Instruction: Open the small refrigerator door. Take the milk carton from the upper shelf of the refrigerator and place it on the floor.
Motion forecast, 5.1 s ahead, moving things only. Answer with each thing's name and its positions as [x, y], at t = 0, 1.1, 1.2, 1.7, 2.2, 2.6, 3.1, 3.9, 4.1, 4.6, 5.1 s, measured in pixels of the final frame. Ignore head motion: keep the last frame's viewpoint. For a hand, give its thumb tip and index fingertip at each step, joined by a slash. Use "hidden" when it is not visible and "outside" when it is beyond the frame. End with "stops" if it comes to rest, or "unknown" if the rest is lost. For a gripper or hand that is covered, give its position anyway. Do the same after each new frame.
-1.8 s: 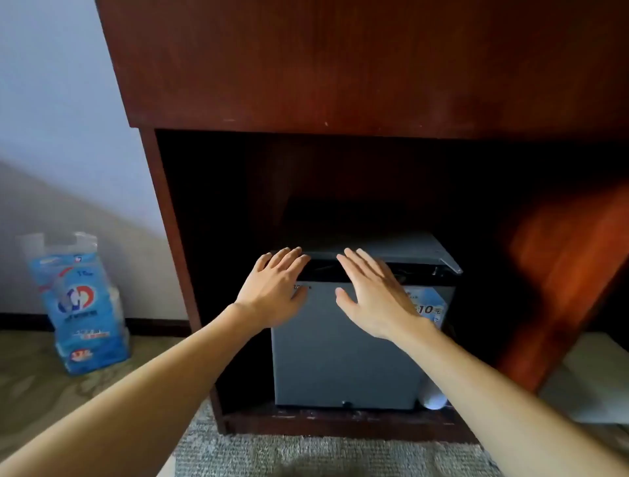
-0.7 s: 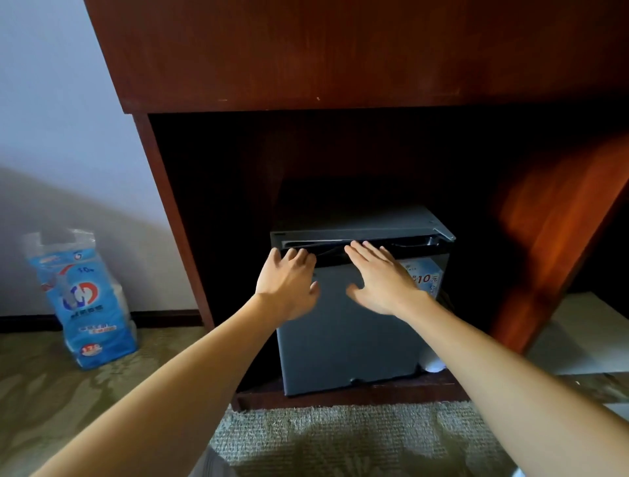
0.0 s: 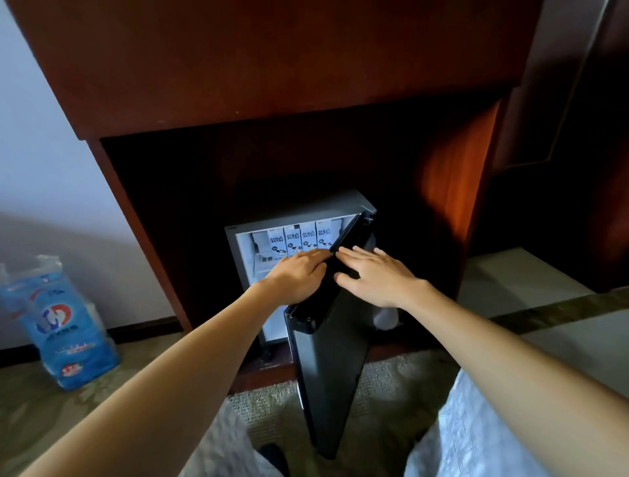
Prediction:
mini refrigerator door: [334, 329] [436, 308] [438, 305] [446, 292] stops
left hand: [324, 261]/[331, 249] [441, 254]/[449, 220] [442, 252]/[449, 217] [450, 241]/[447, 210] [401, 253]/[405, 218] [323, 269]/[328, 238] [297, 275]/[302, 252] [305, 272]/[307, 254] [299, 271]/[300, 253] [302, 276]/[298, 254] [285, 262]/[285, 259]
right hand: [335, 273]/[335, 248] [460, 253]/[462, 221] [461, 247]/[464, 217] [461, 241]/[467, 208] [434, 248]/[431, 218] [357, 258]/[349, 232] [330, 260]/[325, 243] [332, 256]/[333, 249] [327, 247]/[332, 242] [326, 245]/[335, 234] [326, 252]/[335, 245]

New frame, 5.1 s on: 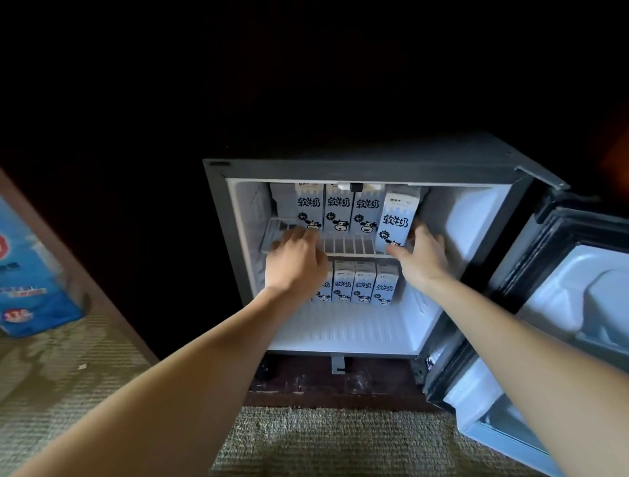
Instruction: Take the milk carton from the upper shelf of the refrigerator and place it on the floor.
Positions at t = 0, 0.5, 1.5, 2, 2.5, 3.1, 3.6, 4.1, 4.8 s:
white milk carton with cow print: [396, 221] [395, 219] [378, 221] [376, 226] [386, 242] [563, 332] hidden hidden outside
white milk carton with cow print: [310, 207] [308, 207] [314, 219] [330, 227] [350, 249] [445, 329] hidden hidden outside
left hand: [314, 248]/[314, 242] [302, 241]/[290, 202] [299, 235]/[308, 228] [315, 252]/[319, 226] [343, 254]/[344, 251] [415, 313]/[410, 237] outside outside outside
right hand: [389, 242]/[406, 233] [389, 243]/[402, 231] [375, 237]/[389, 245] [370, 237]/[383, 237] [373, 253]/[390, 250] [458, 312]/[462, 211] outside unknown

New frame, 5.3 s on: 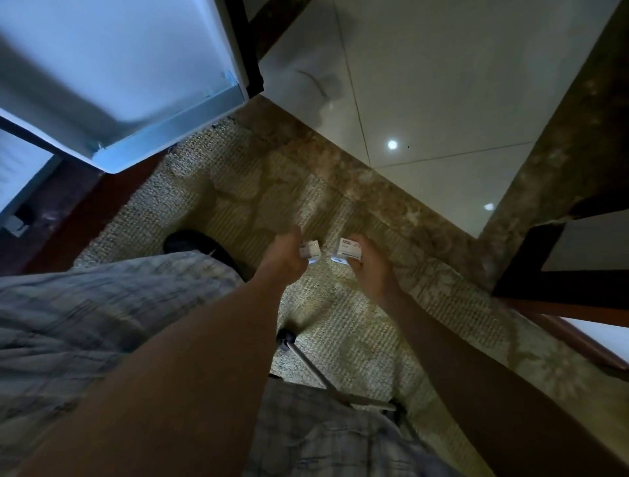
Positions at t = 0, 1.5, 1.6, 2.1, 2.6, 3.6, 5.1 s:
white milk carton with cow print: [311, 252] [301, 262] stops
left hand: [302, 257]/[298, 245] outside outside outside outside outside outside
right hand: [352, 262]/[349, 241] outside outside outside outside outside outside

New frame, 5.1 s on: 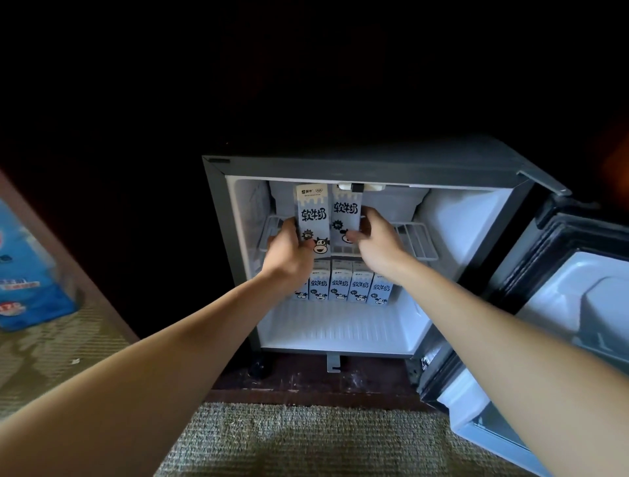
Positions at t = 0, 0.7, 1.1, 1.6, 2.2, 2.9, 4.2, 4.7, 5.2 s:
white milk carton with cow print: [345, 218] [473, 317] hidden hidden outside outside hidden hidden hidden
white milk carton with cow print: [313, 220] [406, 283] outside hidden outside outside hidden hidden hidden
left hand: [306, 240]/[305, 226] [379, 312]/[397, 286] outside unknown
right hand: [348, 231]/[352, 213] [451, 339]/[447, 318] outside unknown

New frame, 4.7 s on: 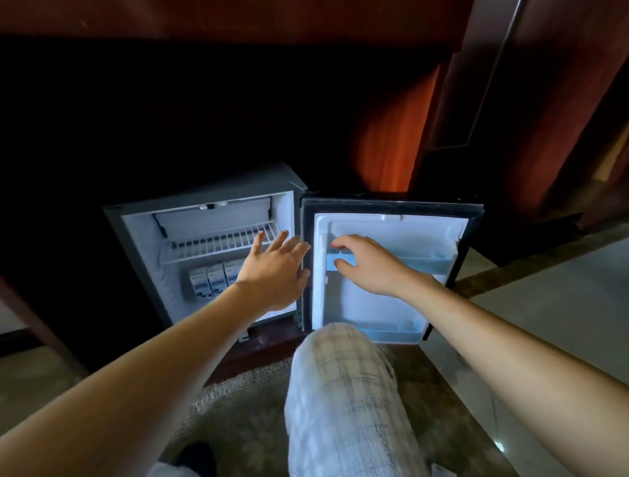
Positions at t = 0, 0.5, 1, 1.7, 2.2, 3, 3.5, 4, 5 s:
white milk carton with cow print: [200, 283] [200, 283] [200, 283] [195, 276] [204, 285] [221, 301] [286, 272] [433, 315] outside
white milk carton with cow print: [233, 271] [233, 271] [233, 271] [227, 271] [229, 284] [247, 293] [322, 279] [493, 341] outside
left hand: [309, 264]/[308, 235] [229, 264]/[229, 242] [208, 293]/[213, 275] [204, 296]/[205, 271] [190, 304]/[197, 281] [220, 284]/[220, 273] [281, 253]/[286, 254] [426, 288]/[435, 279] outside
right hand: [338, 259]/[333, 244] [252, 257]/[249, 243] [231, 282]/[227, 270] [237, 287]/[226, 260] [240, 285]/[236, 279] [251, 291]/[253, 289] [330, 276]/[325, 260] [499, 332]/[489, 313] outside

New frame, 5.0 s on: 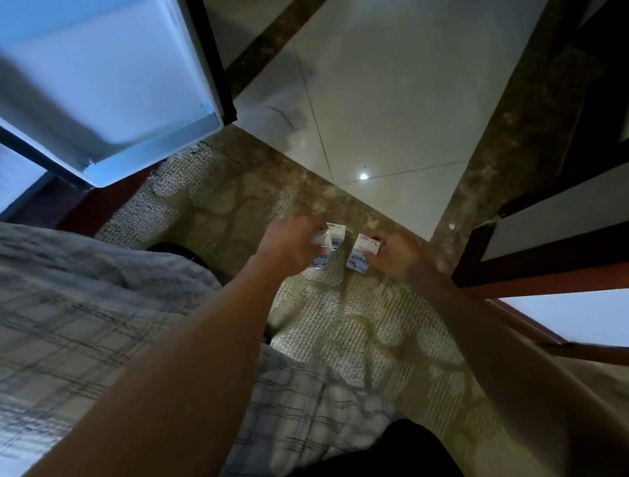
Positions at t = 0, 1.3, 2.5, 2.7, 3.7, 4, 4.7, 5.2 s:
white milk carton with cow print: [320, 248] hidden [309, 304] [309, 304] hidden hidden hidden hidden
white milk carton with cow print: [363, 252] [310, 257] [346, 291] [346, 291] hidden hidden hidden hidden
left hand: [324, 245]/[325, 227] [291, 260]/[300, 235] [219, 180]/[219, 156] [117, 124]/[114, 102] outside outside outside outside
right hand: [367, 255]/[365, 238] [317, 266]/[315, 248] [267, 219]/[261, 196] [195, 155]/[193, 134] outside outside outside outside

